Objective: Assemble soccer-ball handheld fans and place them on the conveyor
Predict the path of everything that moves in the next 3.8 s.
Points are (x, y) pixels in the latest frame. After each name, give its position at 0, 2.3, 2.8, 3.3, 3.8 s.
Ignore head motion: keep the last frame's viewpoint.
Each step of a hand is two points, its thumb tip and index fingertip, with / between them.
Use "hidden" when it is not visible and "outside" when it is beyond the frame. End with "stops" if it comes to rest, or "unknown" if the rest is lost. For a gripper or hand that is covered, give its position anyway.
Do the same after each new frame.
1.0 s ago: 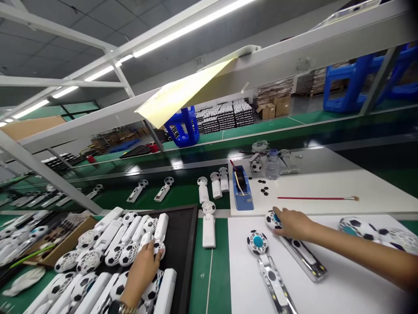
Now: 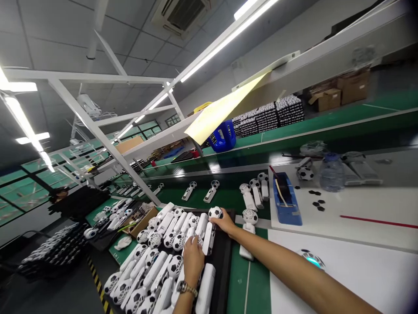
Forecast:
soccer-ball handheld fan: (211, 229) (191, 235) stops
soccer-ball handheld fan: (313, 263) (313, 263) (313, 263) (313, 263) (322, 296)
soccer-ball handheld fan: hidden (312, 196) (292, 198) (210, 229) (211, 230)
right hand: (211, 217)/(214, 214) (308, 179)/(305, 179) (277, 193)/(276, 192) (208, 224)/(209, 223) (342, 292)/(303, 269)

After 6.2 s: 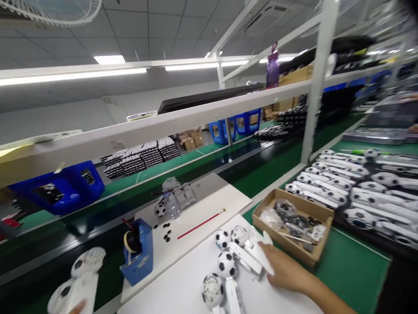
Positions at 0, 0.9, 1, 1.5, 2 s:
soccer-ball handheld fan: hidden outside outside (192, 262) (191, 239)
soccer-ball handheld fan: (253, 249) (358, 294) (336, 280) (234, 212) (213, 210)
right hand: (272, 275)/(260, 245) (354, 279)/(331, 276) (331, 254)/(317, 269) (234, 195)/(224, 208) (216, 201)/(202, 203)

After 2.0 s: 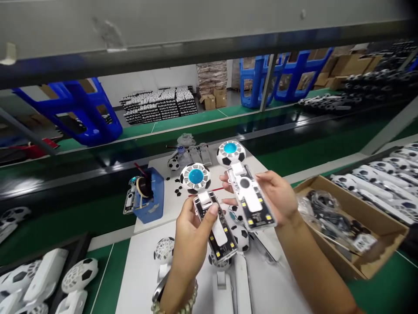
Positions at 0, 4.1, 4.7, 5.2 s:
soccer-ball handheld fan: (209, 215) (309, 151) stops
soccer-ball handheld fan: (244, 185) (334, 145) stops
soccer-ball handheld fan: hidden hidden (173, 195) (199, 201)
soccer-ball handheld fan: hidden (254, 227) (218, 193) (243, 193)
right hand: (252, 175)/(229, 172) (259, 250)/(249, 227) (222, 178)/(207, 176) (242, 175)/(220, 179)

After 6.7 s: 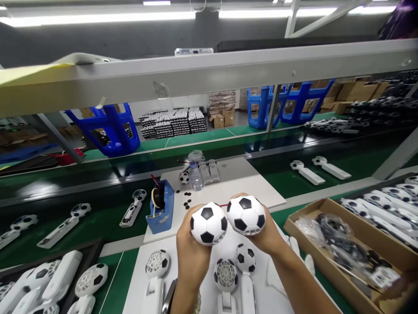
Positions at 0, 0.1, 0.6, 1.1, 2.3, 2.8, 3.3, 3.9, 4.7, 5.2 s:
soccer-ball handheld fan: (208, 225) (210, 229) (217, 218) (238, 215) (275, 181) (275, 182) (306, 177) stops
soccer-ball handheld fan: (246, 215) (259, 195) (272, 174) (328, 165) stops
soccer-ball handheld fan: hidden hidden hidden hidden (141, 201) (137, 198) (127, 188) (241, 200) (223, 210) (221, 212)
soccer-ball handheld fan: hidden hidden hidden hidden (99, 218) (116, 206) (142, 187) (271, 184) (257, 193) (253, 196)
left hand: (213, 225)/(210, 208) (214, 226)/(212, 210) (215, 220)/(211, 208) (241, 221)/(227, 209) (140, 205)/(136, 204) unknown
right hand: (230, 227)/(231, 207) (237, 204)/(239, 189) (261, 166)/(264, 167) (250, 184)/(249, 171) (273, 186)/(278, 180) (274, 182)/(274, 179) (237, 192)/(234, 183) (263, 173)/(245, 173) (256, 181)/(238, 186) (253, 183)/(236, 191)

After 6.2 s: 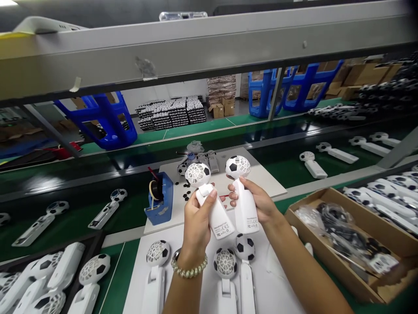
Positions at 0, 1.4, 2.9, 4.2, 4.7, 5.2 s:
soccer-ball handheld fan: (210, 200) hidden (320, 151) stops
soccer-ball handheld fan: (243, 193) (361, 152) stops
soccer-ball handheld fan: (155, 274) outside (84, 306) stops
soccer-ball handheld fan: (178, 260) (178, 260) (185, 237) (203, 208) (179, 210) (186, 234)
soccer-ball handheld fan: (246, 270) (246, 270) (250, 224) (236, 201) (263, 218) (246, 214)
left hand: (218, 190)/(212, 185) outside/(115, 306) (180, 213)/(196, 202) (197, 208)/(199, 194) (201, 217)/(184, 196) (178, 210)/(197, 194)
right hand: (238, 177)/(234, 181) (273, 177)/(273, 172) (242, 200)/(227, 195) (240, 195)/(225, 189) (280, 237)/(264, 206) (257, 182)/(234, 196)

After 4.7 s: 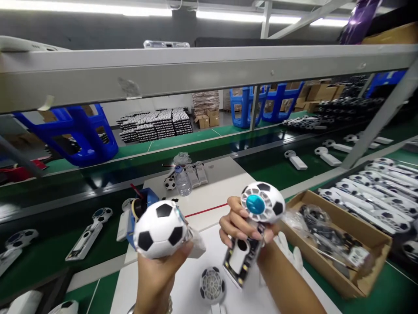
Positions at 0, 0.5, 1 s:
soccer-ball handheld fan: (167, 232) (175, 259) (184, 235)
soccer-ball handheld fan: (252, 230) (238, 227) (217, 217)
left hand: (191, 237)/(172, 216) (166, 232)/(186, 212) (188, 216)/(167, 206)
right hand: (269, 249)/(252, 217) (244, 194)/(224, 210) (210, 204)/(205, 206)

